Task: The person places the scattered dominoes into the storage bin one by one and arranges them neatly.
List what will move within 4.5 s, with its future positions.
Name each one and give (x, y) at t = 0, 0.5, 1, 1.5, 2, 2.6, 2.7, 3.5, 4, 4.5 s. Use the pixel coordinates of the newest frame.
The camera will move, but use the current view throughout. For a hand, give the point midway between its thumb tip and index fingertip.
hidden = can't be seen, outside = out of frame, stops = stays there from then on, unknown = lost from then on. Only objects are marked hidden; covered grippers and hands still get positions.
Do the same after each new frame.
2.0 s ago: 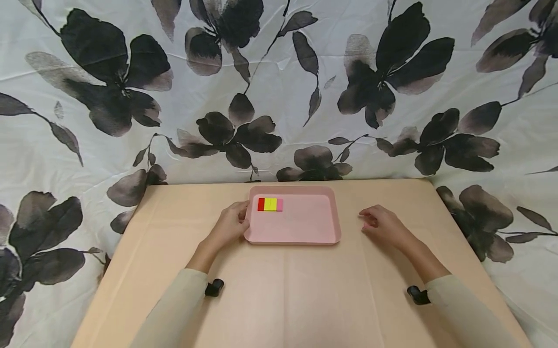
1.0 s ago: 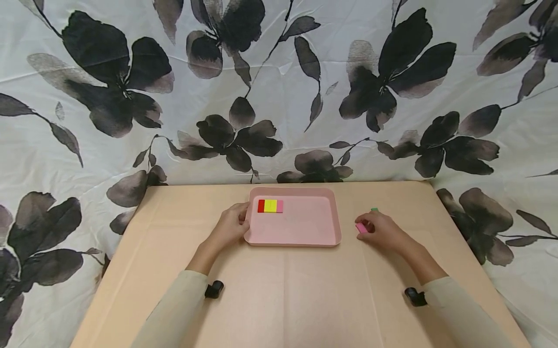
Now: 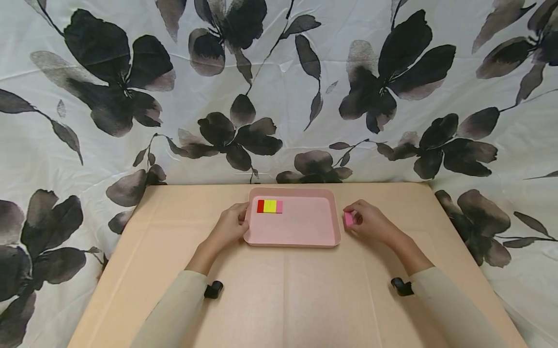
pink domino: (349, 219) (326, 209) (308, 204) (294, 206) (288, 208) stops
right hand: (346, 221) (323, 212) (305, 205) (289, 208) (283, 210) stops

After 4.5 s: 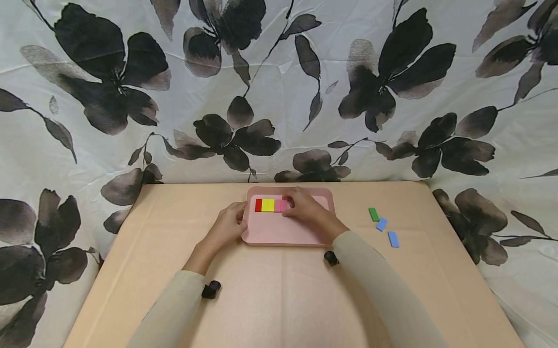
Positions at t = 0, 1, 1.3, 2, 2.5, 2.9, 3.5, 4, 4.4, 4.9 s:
green domino: (373, 215) (373, 215) (373, 215) (374, 216) (374, 216) (370, 213) (348, 205) (322, 202) (304, 204) (295, 204)
right hand: (280, 207) (343, 202) (362, 206) (372, 217) (372, 218) (367, 214) (344, 206) (318, 204) (300, 206) (291, 205)

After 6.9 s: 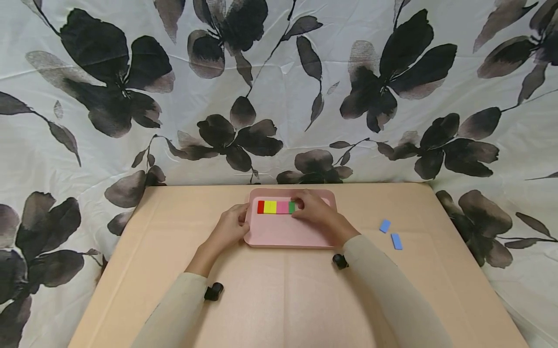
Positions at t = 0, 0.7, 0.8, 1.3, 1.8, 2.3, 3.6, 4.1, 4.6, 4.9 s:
blue domino: (385, 225) (385, 225) (385, 225) (385, 225) (385, 225) (387, 232) (353, 216) (325, 207) (305, 210) (302, 210)
right hand: (290, 209) (318, 201) (325, 202) (358, 209) (379, 223) (384, 231) (350, 216) (321, 206) (301, 209) (298, 210)

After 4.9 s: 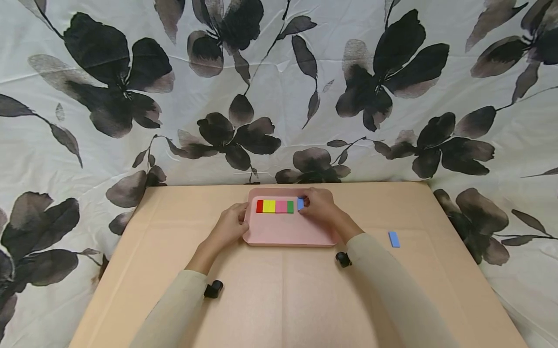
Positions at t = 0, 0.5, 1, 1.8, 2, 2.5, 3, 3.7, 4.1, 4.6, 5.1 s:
blue domino: (394, 239) (394, 239) (394, 239) (394, 239) (394, 239) (394, 239) (394, 239) (394, 239) (394, 239) (398, 214) (391, 209)
right hand: (297, 205) (294, 206) (294, 205) (294, 200) (295, 200) (299, 198) (322, 191) (373, 202) (387, 217) (389, 225) (381, 219)

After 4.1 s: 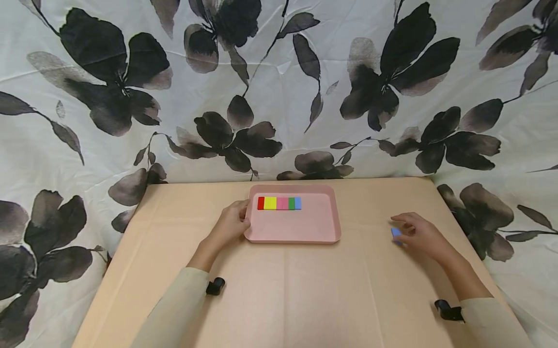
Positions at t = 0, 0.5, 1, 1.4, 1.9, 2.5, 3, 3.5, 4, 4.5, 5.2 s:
blue domino: (396, 234) (396, 236) (388, 229) (372, 212) (340, 198) (314, 198) (304, 204) stops
right hand: (392, 229) (394, 237) (385, 230) (369, 214) (337, 201) (311, 199) (302, 204) stops

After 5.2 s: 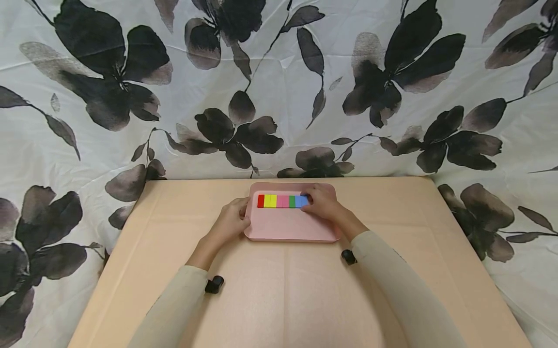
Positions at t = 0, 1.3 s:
right hand: (300, 203) (330, 193)

